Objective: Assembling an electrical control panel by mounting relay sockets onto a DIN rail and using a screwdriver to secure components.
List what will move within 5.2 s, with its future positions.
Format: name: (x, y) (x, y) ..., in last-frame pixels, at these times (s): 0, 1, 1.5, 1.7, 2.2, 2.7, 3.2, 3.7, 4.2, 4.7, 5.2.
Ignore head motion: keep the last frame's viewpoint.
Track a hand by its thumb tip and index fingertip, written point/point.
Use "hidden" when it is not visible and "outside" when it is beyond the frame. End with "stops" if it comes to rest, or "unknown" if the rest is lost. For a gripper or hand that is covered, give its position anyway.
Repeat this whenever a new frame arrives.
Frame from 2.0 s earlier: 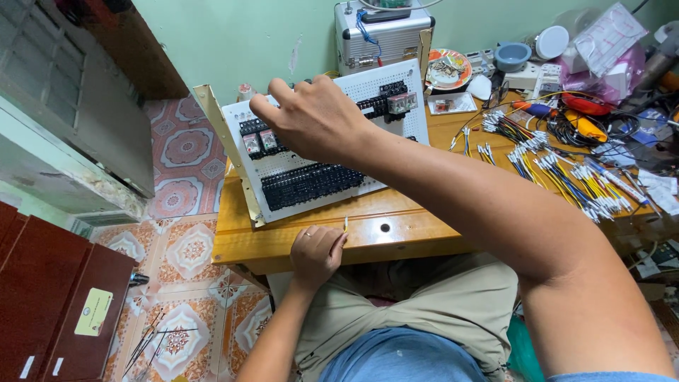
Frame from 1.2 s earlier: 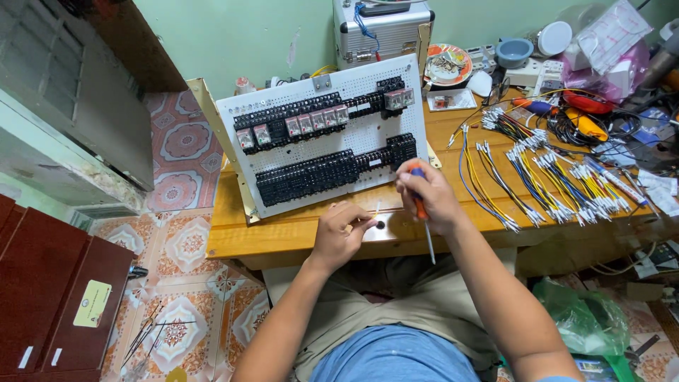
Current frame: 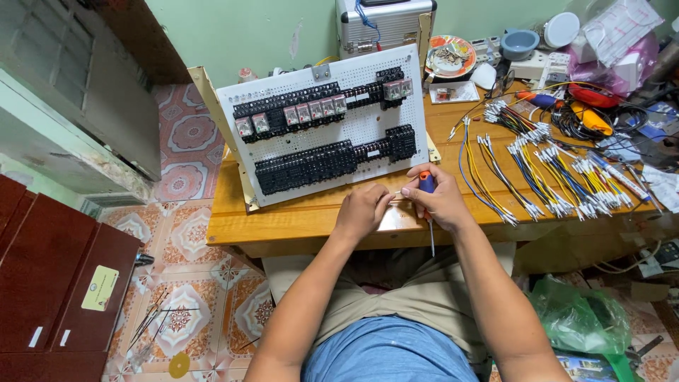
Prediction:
blue and orange screwdriver: (428, 195) (440, 191) (439, 191) (438, 192) (442, 191) (438, 192) (439, 193) (440, 192) (443, 218) (634, 209) (627, 143)
short yellow wire with white ends: (397, 195) (405, 180) (403, 179) (401, 179) (408, 188) (407, 197) (406, 196) (402, 193) (410, 215) (605, 195) hidden
left hand: (392, 198)/(388, 199) (391, 196)/(390, 189) (382, 193)/(387, 185) (376, 191)/(384, 182) (385, 197)/(404, 186) (389, 199)/(394, 195) (387, 194)/(389, 194) (385, 190)/(382, 190) (399, 203)/(392, 203) (399, 207)/(396, 179) (402, 204)/(399, 193)
right hand: (403, 192)/(409, 175) (423, 172)/(435, 163) (423, 171)/(435, 165) (419, 174)/(431, 167) (425, 172)/(437, 166) (418, 176)/(429, 167) (418, 176)/(430, 168) (419, 176)/(432, 169) (426, 222)/(425, 211) (601, 205)/(612, 195) (602, 148)/(606, 138)

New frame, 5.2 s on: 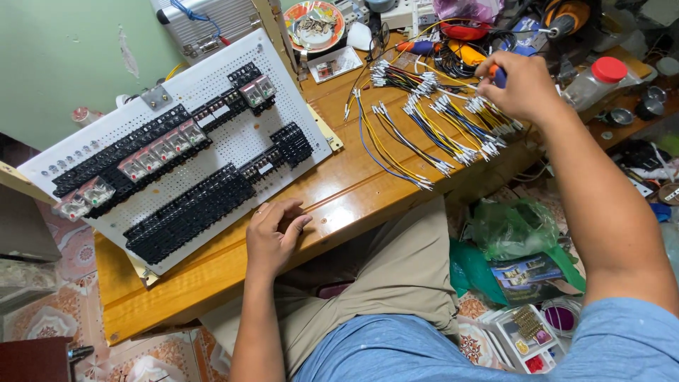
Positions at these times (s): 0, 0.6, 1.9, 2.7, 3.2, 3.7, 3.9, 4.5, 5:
blue and orange screwdriver: (498, 76) (446, 63) (419, 158) (333, 186) (343, 176) (344, 177) (344, 178) (341, 189) (335, 182)
left hand: (309, 216)/(301, 204) (307, 214)/(301, 207) (297, 217)/(290, 212) (183, 233)/(148, 215) (153, 249)/(143, 222) (152, 258)/(137, 233) (178, 244)/(148, 233) (173, 249)/(137, 238) (167, 251)/(128, 239)
right hand: (478, 87)/(479, 76) (438, 72)/(434, 69) (403, 168)/(403, 140) (321, 159)/(321, 126) (326, 159)/(316, 137) (327, 159)/(319, 139) (331, 155)/(325, 136) (328, 163)/(320, 146) (325, 156)/(319, 136)

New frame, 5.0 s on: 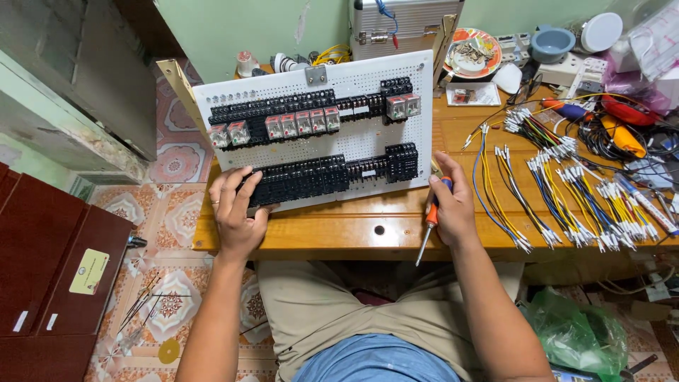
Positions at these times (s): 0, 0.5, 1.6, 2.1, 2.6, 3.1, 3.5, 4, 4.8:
white perforated relay panel on stand: (318, 134) (316, 135) (322, 112) stops
blue and orange screwdriver: (436, 205) (439, 188) (436, 157) (431, 150) (436, 154) (390, 244) (572, 234) (432, 225) (422, 229)
left hand: (278, 198)/(259, 175) (222, 174)/(204, 158) (238, 155)/(232, 139) (241, 150)/(230, 131) (289, 166)/(288, 159) (360, 246)/(360, 246) (262, 206)/(271, 208) (367, 192)/(354, 183) (369, 193)/(357, 183)
right hand: (439, 177)/(442, 157) (426, 153)/(429, 130) (421, 127)/(426, 99) (416, 122)/(422, 96) (440, 124)/(439, 118) (386, 256)/(394, 237) (574, 235)/(586, 226) (435, 224)/(432, 210) (420, 231)/(422, 216)

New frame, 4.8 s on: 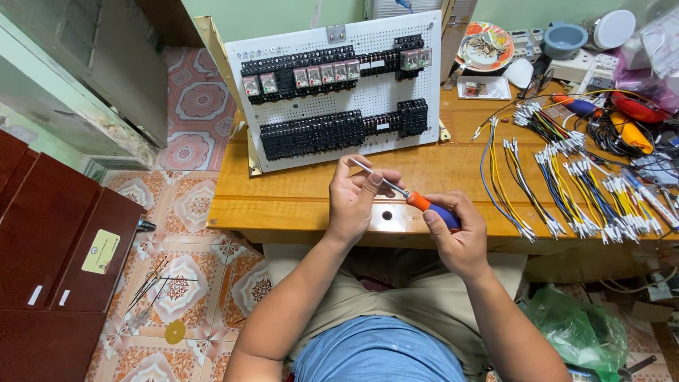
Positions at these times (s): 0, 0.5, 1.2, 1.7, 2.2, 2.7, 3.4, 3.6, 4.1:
blue and orange screwdriver: (429, 208) (434, 202) (437, 179) (435, 172) (428, 155) (431, 131) (434, 172) (433, 171) (425, 159)
left hand: (380, 171)/(368, 163) (411, 173)/(403, 167) (398, 137)/(401, 135) (398, 143)/(412, 108) stops
right hand: (427, 210)/(429, 196) (430, 205)/(437, 187) (428, 180)/(436, 173) (426, 174)/(434, 165) (422, 157)/(428, 149) (422, 133)/(426, 129) (425, 171)/(431, 166) (424, 171)/(431, 166) (416, 156)/(422, 152)

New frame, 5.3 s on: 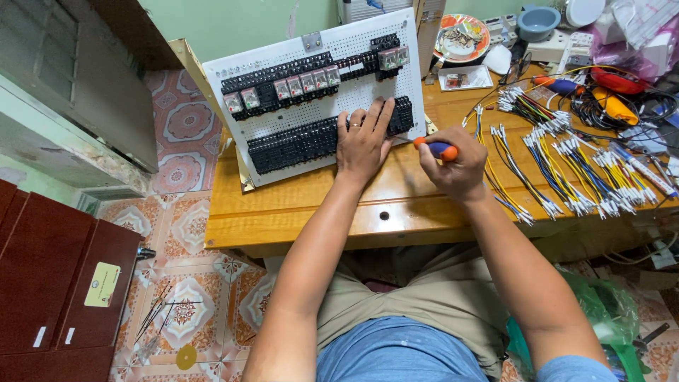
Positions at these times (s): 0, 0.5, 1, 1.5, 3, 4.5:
blue and orange screwdriver: (433, 149) (448, 151) (441, 153) (437, 153) (445, 127) (475, 144)
narrow black relay socket: (406, 114) (406, 114) (406, 114) (406, 114) (406, 114) (405, 171)
left hand: (388, 139)/(391, 101) (392, 139)/(390, 99) (391, 139)/(397, 96) (392, 139)/(398, 96) (399, 137)/(397, 93) (416, 195)/(410, 146)
right hand: (421, 143)/(423, 142) (439, 147)/(444, 145) (429, 150)/(436, 146) (424, 151)/(433, 146) (426, 121)/(432, 124) (448, 133)/(459, 123)

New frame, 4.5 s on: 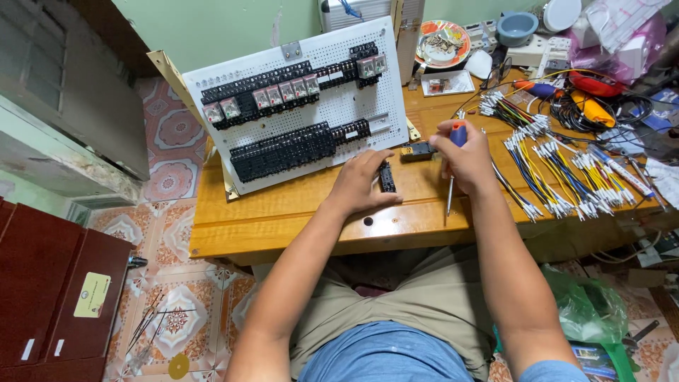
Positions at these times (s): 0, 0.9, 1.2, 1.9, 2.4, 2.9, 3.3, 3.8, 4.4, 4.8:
blue and orange screwdriver: (456, 149) (420, 150) (394, 161) (400, 170) (404, 169) (434, 148) (418, 129) (365, 191) (351, 188) (351, 189)
wide black relay socket: (417, 152) (386, 175) (359, 192) (330, 203) stops
narrow black relay socket: (387, 177) (382, 185) (380, 188) (375, 187) (382, 182) stops
left hand: (400, 201)/(393, 153) (401, 188)/(390, 143) (372, 201)/(360, 162) (347, 213)/(332, 188) (342, 210)/(328, 189) (335, 201)/(325, 190) (333, 198)/(325, 189) (318, 157)/(322, 130) (322, 162)/(320, 127) (324, 162)/(322, 126)
right hand: (429, 138)/(441, 129) (393, 155)/(394, 149) (371, 161)/(371, 167) (380, 192)/(370, 159) (385, 186)/(376, 159) (444, 118)/(423, 126) (440, 121)/(427, 115) (358, 201)/(363, 186) (345, 195)/(348, 181) (342, 198)/(352, 186)

